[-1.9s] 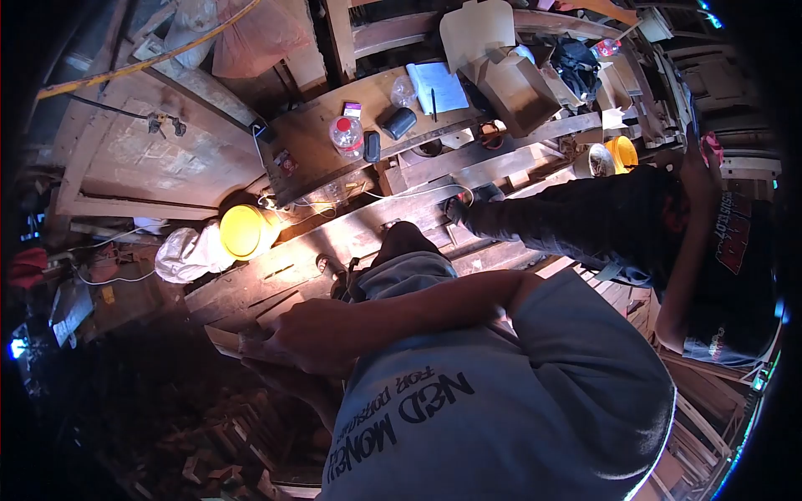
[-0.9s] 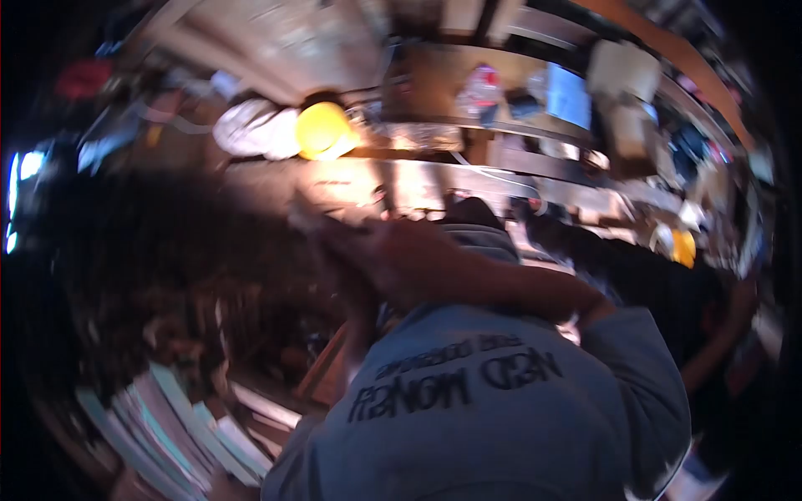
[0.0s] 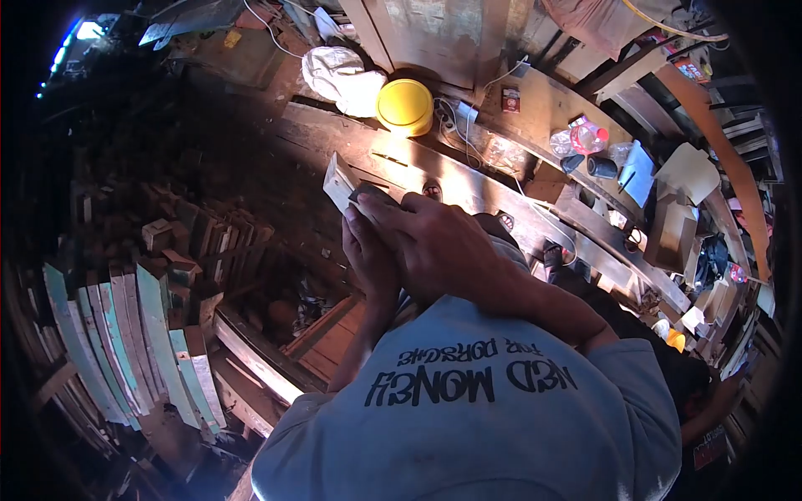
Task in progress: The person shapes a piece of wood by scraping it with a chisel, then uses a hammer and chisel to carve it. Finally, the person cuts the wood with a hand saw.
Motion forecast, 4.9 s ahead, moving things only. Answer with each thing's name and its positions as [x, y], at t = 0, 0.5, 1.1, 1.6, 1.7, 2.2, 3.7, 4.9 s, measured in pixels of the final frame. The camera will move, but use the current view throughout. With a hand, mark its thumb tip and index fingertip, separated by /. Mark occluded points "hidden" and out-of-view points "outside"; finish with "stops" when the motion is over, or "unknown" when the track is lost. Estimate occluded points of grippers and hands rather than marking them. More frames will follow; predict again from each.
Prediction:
small pale wood piece: [347, 195] [344, 171] [528, 286] [438, 470] [419, 475] [374, 463] [342, 477] [347, 472]
wooden-handled chisel: [386, 200] [379, 169] [572, 368] [388, 479] [368, 471] [352, 453] [331, 474] [333, 477]
left hand: [346, 212]/[373, 202] [346, 193]/[357, 184] [514, 298]/[522, 281] [439, 474]/[445, 470] [420, 480]/[422, 474] [372, 470]/[367, 457] [347, 485]/[354, 482] [349, 479]/[359, 483]
right hand: [396, 235]/[372, 196] [373, 205]/[359, 171] [545, 369]/[573, 358] [399, 480]/[397, 482] [377, 472]/[374, 478] [352, 455]/[348, 458] [323, 479]/[335, 469] [326, 484]/[338, 474]

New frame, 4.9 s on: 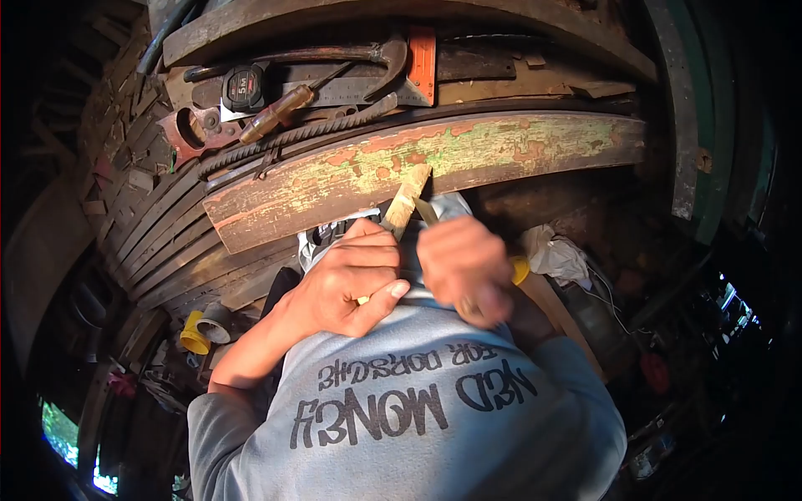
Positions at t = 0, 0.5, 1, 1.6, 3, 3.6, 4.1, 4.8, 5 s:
small pale wood piece: [395, 222] [394, 223] [395, 224] [397, 222] [404, 215] [406, 217] stops
wooden-handled chisel: [446, 248] [443, 252] [455, 255] [437, 248] [461, 218] [464, 248] [487, 248] [459, 229] [476, 242]
left hand: [404, 285]/[374, 296] [405, 287]/[377, 298] [407, 288]/[374, 299] [409, 285]/[376, 296] [417, 285]/[379, 293] [421, 288]/[383, 295] [424, 288]/[387, 296] unknown
right hand: [470, 274]/[446, 278] [468, 279]/[445, 281] [489, 291]/[453, 289] [477, 272]/[447, 279] [513, 239]/[467, 254] [503, 285]/[466, 282] [508, 281]/[486, 281] [467, 242]/[462, 249] [500, 263]/[479, 268]

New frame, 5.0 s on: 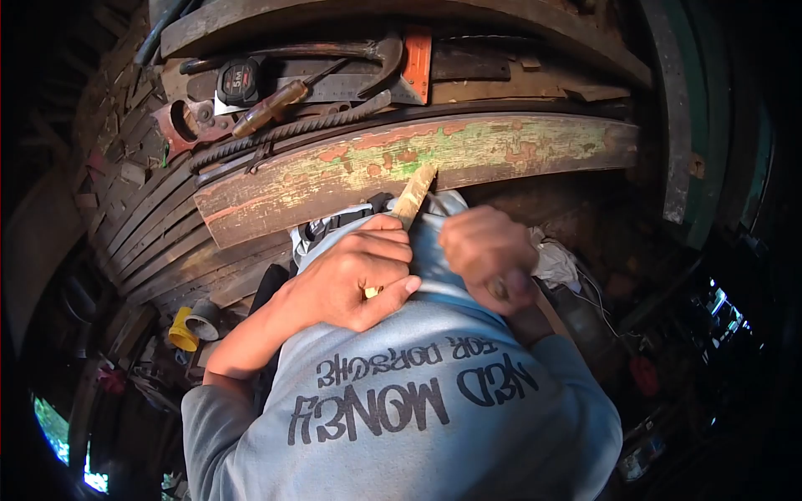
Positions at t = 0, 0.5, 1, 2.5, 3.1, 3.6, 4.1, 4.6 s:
small pale wood piece: [401, 217] [404, 212] [404, 214] [401, 224] [405, 222] [406, 227] stops
wooden-handled chisel: [466, 239] [460, 238] [464, 243] [483, 197] [448, 217] [452, 236] stops
right hand: [490, 259]/[469, 265] [497, 262]/[460, 271] [503, 276]/[468, 280] [497, 146]/[463, 196] [495, 182]/[460, 224] [497, 223]/[463, 248] [512, 227]/[474, 250] [510, 226]/[473, 250]

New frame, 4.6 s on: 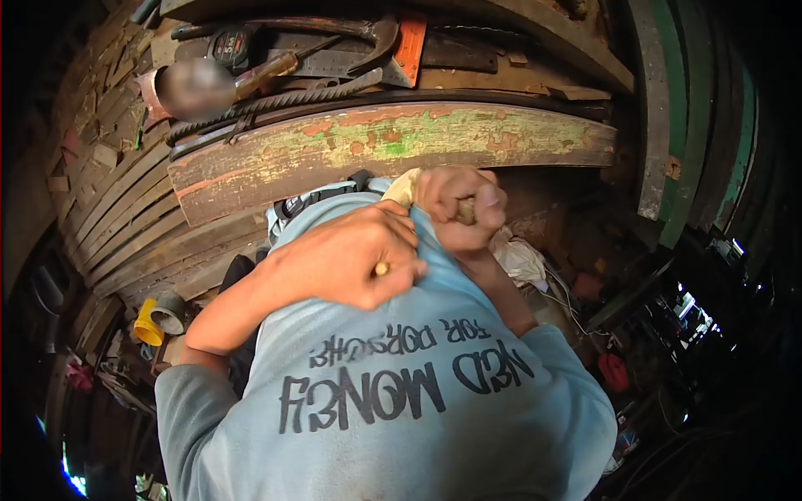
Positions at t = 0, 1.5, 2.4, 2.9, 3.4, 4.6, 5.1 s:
small pale wood piece: [396, 200] [400, 197] [400, 197] [398, 190] [471, 141] [478, 147] [500, 135]
wooden-handled chisel: [450, 205] [467, 197] [462, 192] [494, 186] [487, 168] [491, 171] [483, 151]
left hand: [417, 274]/[381, 275] [420, 267]/[382, 267] [416, 263]/[375, 267] [365, 229]/[402, 192] [425, 170]/[456, 126] [431, 178]/[461, 145] [425, 174]/[452, 142]
right hand: [508, 193]/[466, 221] [519, 186]/[476, 213] [490, 186]/[460, 204] [516, 184]/[495, 168] [472, 185]/[495, 170] [475, 175]/[481, 158] [465, 161]/[479, 149]

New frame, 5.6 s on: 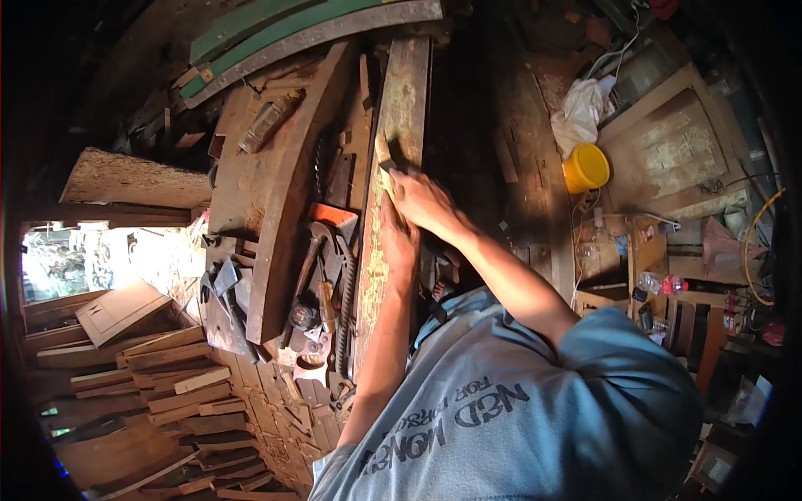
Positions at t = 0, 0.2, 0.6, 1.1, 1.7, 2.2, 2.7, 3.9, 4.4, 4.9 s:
small pale wood piece: [385, 168] [386, 177] [381, 179] [374, 180] [374, 179] [366, 176] [359, 169] [367, 170] [371, 164] [389, 157]
wooden-handled chisel: [395, 174] [406, 171] [396, 176] [384, 179] [385, 177] [375, 170] [369, 167] [380, 174] [384, 169] [395, 161]
left hand: [408, 212]/[387, 190] [404, 211]/[381, 191] [398, 207]/[376, 191] [394, 205]/[374, 186] [396, 205]/[374, 188] [393, 205]/[369, 191] [389, 202]/[369, 190] [398, 200]/[371, 184] [403, 200]/[381, 180] [413, 196]/[387, 177]
right hand: [404, 189]/[397, 172] [413, 190]/[408, 170] [398, 181]/[387, 165] [388, 186]/[375, 172] [390, 184]/[378, 167] [375, 178]/[370, 167] [369, 173]/[366, 170] [384, 187]/[379, 173] [388, 180]/[380, 167] [397, 172]/[391, 160]

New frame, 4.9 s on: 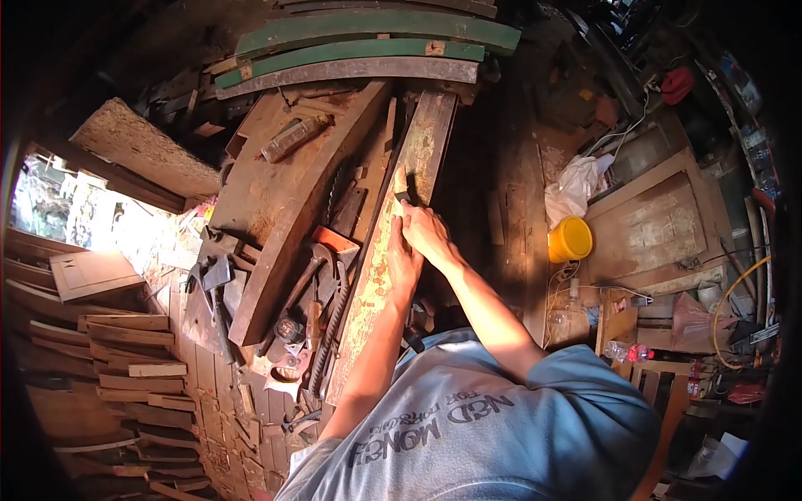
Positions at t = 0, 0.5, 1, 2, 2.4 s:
small pale wood piece: [402, 199] [398, 200] [397, 206] [396, 196] [394, 182]
right hand: [408, 215]/[403, 202] [405, 213]/[407, 213] [408, 206]/[403, 199] [407, 207]/[403, 196] [395, 196]/[395, 194]

